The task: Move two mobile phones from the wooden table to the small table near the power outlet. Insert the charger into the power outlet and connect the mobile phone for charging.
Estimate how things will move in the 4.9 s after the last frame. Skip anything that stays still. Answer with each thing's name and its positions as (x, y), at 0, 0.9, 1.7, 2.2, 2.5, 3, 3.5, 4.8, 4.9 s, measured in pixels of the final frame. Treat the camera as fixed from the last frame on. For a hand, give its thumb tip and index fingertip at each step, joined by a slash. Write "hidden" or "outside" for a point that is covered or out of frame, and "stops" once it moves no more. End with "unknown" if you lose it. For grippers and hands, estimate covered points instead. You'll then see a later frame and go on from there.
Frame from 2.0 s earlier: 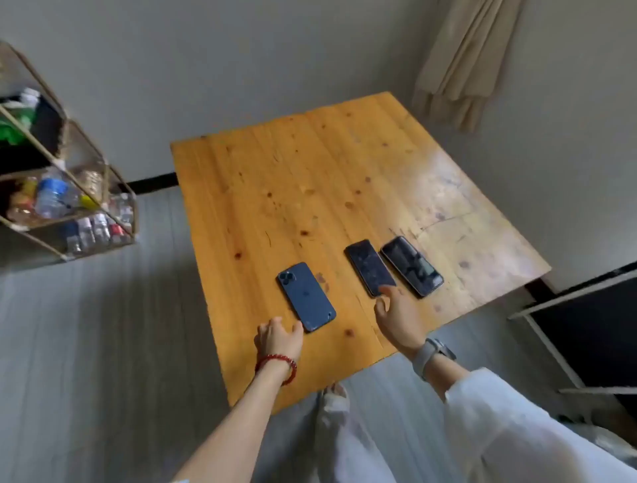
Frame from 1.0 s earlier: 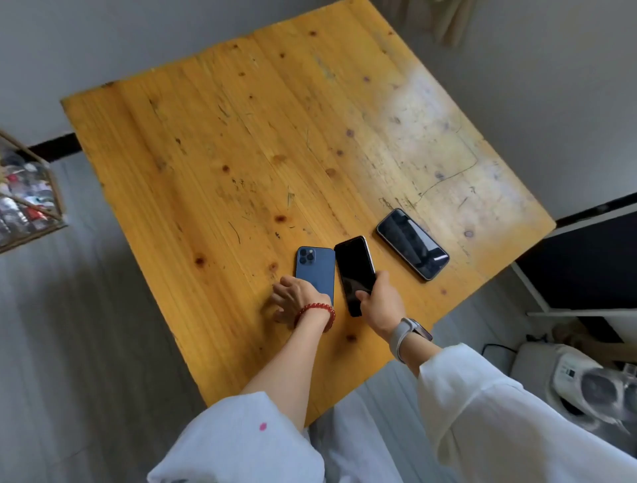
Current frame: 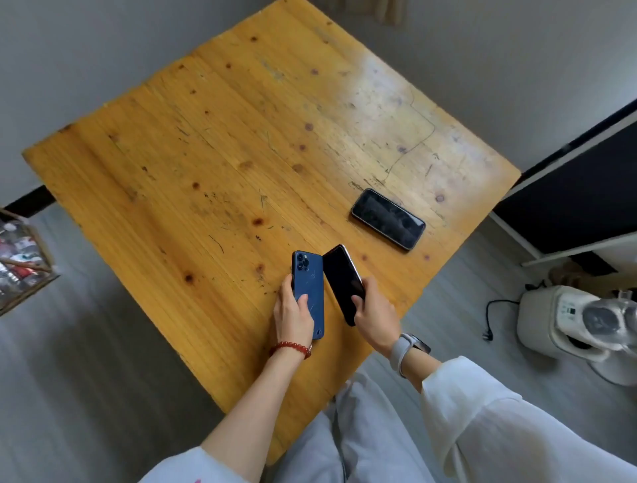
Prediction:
blue smartphone: (309, 294) outside outside hidden hidden hidden outside outside outside
silver smartphone with black screen: (344, 283) outside outside hidden hidden hidden outside outside outside
left hand: (303, 293)/(290, 271) outside outside unknown
right hand: (355, 294)/(358, 285) outside outside unknown

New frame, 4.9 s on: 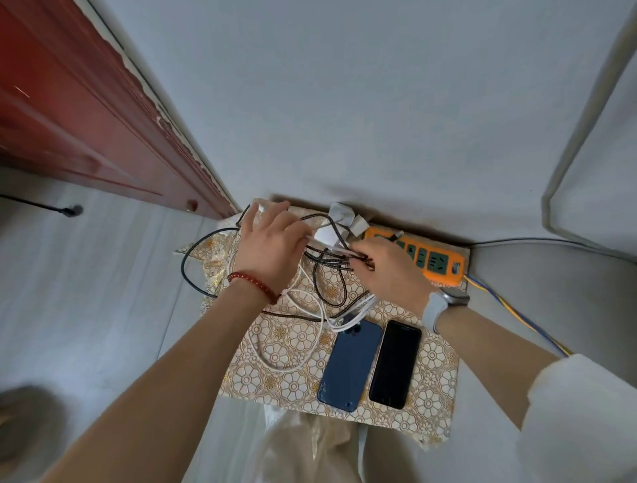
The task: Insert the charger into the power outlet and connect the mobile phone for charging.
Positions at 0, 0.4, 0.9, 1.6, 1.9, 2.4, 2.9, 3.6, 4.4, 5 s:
rounded white charger plug: (341, 213) (340, 212) (348, 204) (315, 269) (308, 273) (402, 243) (463, 258) (443, 259) (444, 260) (455, 270)
white charging cable: (284, 329) (284, 326) (280, 326) (283, 327) (284, 325) (298, 330) (398, 237) (295, 317) (291, 316) (310, 333)
black multi-head cable with small charger: (326, 264) (317, 263) (317, 261) (312, 273) (326, 274) (351, 282) (359, 278) (357, 273) (350, 272) (358, 270)
left hand: (305, 238)/(308, 235) (298, 274)/(294, 272) (306, 265)/(299, 218) (291, 236)/(299, 233) (287, 242)/(298, 244) (357, 248)/(359, 242) (336, 262)/(348, 224) (342, 222)/(339, 225) (338, 235)/(344, 241) (352, 233)/(359, 232)
right hand: (352, 256)/(346, 251) (348, 216)/(339, 217) (358, 202)/(352, 198) (319, 261)/(321, 251) (362, 221)/(369, 208) (418, 227)/(407, 220) (480, 250)/(474, 258) (438, 258)/(437, 245) (440, 261)/(444, 244) (455, 268)/(476, 246)

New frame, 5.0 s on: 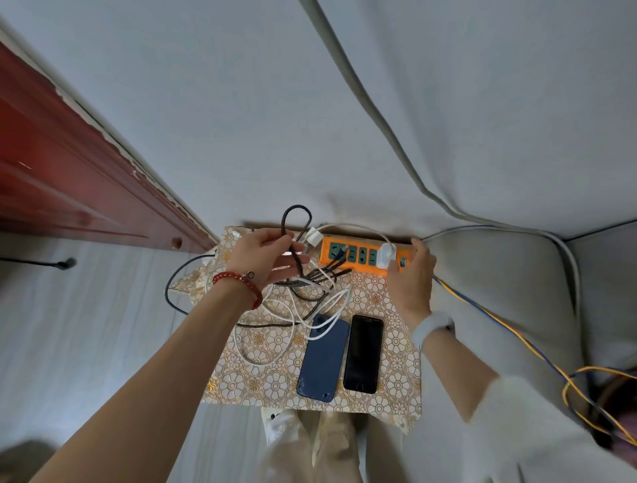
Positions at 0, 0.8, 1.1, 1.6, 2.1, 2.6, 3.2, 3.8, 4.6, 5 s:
white charging cable: (267, 321) (265, 320) (266, 324) (312, 265) (341, 273) (351, 251) (333, 223) (325, 220) (392, 194) (290, 303)
black multi-head cable with small charger: (296, 264) (289, 273) (279, 280) (314, 276) (331, 284) (320, 311) (311, 292) (294, 320) stops
left hand: (292, 238)/(296, 236) (271, 226)/(278, 227) (243, 275)/(251, 260) (253, 233)/(243, 198) (340, 229)/(339, 212) (331, 262)/(335, 260) (327, 228)/(322, 230) (316, 151)/(331, 168) (303, 277)/(320, 295) (248, 260)/(266, 270)
right hand: (391, 259)/(406, 238) (319, 270)/(311, 269) (347, 244)/(342, 211) (356, 232)/(360, 234) (365, 258)/(359, 263) (382, 236)/(372, 242) (363, 214)/(356, 226) (315, 271)/(309, 252) (495, 84)/(465, 106) (325, 403)/(322, 426)

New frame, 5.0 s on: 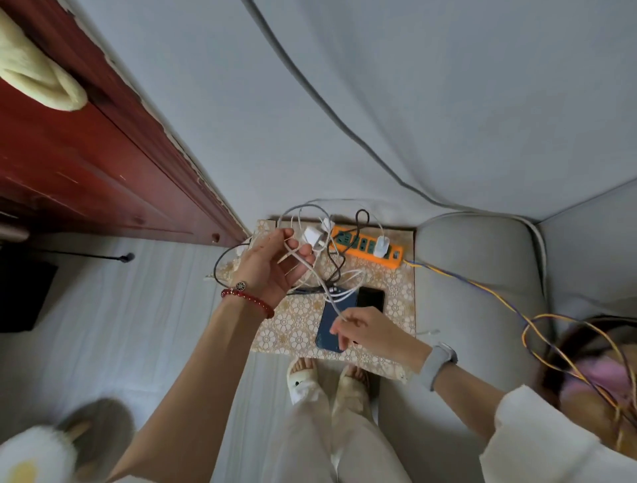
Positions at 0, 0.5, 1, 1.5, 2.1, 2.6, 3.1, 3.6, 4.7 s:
silver smartphone with black screen: (370, 304) (370, 304) (370, 304) (370, 304) (381, 311) (394, 315) (374, 298) (361, 304) (390, 303)
white charging cable: (309, 264) (311, 349) (341, 348) (321, 330) (329, 325) (347, 302) (337, 266) (328, 266) (327, 291)
left hand: (283, 230)/(294, 234) (290, 335)/(298, 336) (303, 335)/(297, 310) (390, 326)/(369, 294) (382, 326)/(382, 292) (396, 304)/(390, 303) (381, 284)/(361, 274) (368, 292)/(333, 279) (340, 334)/(324, 312)
right hand: (333, 325)/(330, 340) (378, 335)/(368, 334) (400, 331)/(392, 326) (408, 338)/(406, 340) (406, 342)/(403, 342) (405, 340)/(400, 328) (399, 328)/(392, 333) (387, 328)/(391, 347) (393, 325)/(391, 303)

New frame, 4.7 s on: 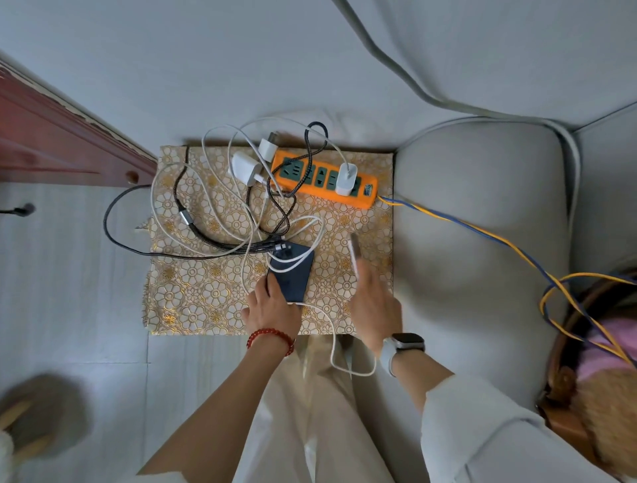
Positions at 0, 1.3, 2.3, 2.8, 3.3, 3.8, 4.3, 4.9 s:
silver smartphone with black screen: (356, 263) (363, 278) stops
white charging cable: (249, 259) (207, 311) (207, 311) (207, 311) (207, 311) (207, 311) (233, 265) (231, 192)
white cable with square charger: (297, 242) (277, 251) (217, 239) (256, 312) (258, 304) (249, 297) (243, 311) (237, 277)
black multi-head cable with small charger: (234, 242) (234, 242) (234, 242) (210, 250) (197, 247) (175, 232) (174, 238) (174, 238)
left hand: (292, 303)/(270, 273) (245, 260)/(248, 259) (199, 290)/(204, 289) (285, 215)/(267, 193) (284, 213)/(284, 183) (237, 209)/(255, 196) (237, 215)/(246, 188) (228, 221)/(237, 223)
right hand: (363, 287)/(360, 257) (292, 238)/(288, 226) (269, 186)/(274, 139) (337, 259)/(303, 244) (321, 238)/(316, 235) (336, 249)/(318, 235) (261, 303)/(267, 287) (350, 173)/(335, 172)

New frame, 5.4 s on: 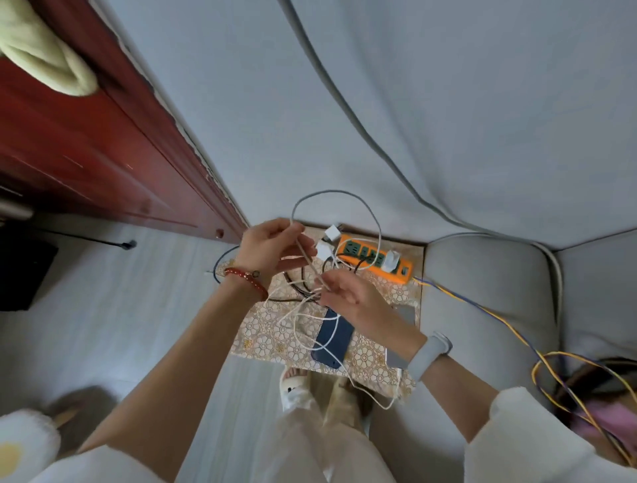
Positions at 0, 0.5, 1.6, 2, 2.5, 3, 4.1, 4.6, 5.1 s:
white charging cable: (304, 244) (341, 294) (319, 337) (342, 287) stops
white cable with square charger: (314, 319) (319, 291) (310, 316) (326, 350) (366, 395) (342, 396) (360, 363) (354, 385) (357, 372)
left hand: (300, 226)/(306, 232) (342, 299)/(341, 277) (261, 311)/(270, 313) (218, 345)/(223, 342) (336, 327)/(341, 307) (327, 365)/(322, 342) (350, 357)/(315, 328) (358, 337)/(343, 353) (356, 332)/(348, 363)
right hand: (318, 294)/(311, 287) (355, 251)/(346, 250) (351, 297)/(343, 302) (429, 322)/(423, 311) (380, 381)/(365, 373) (355, 341)/(347, 339) (384, 346)/(385, 351) (383, 338)/(374, 343) (363, 361)/(360, 366)

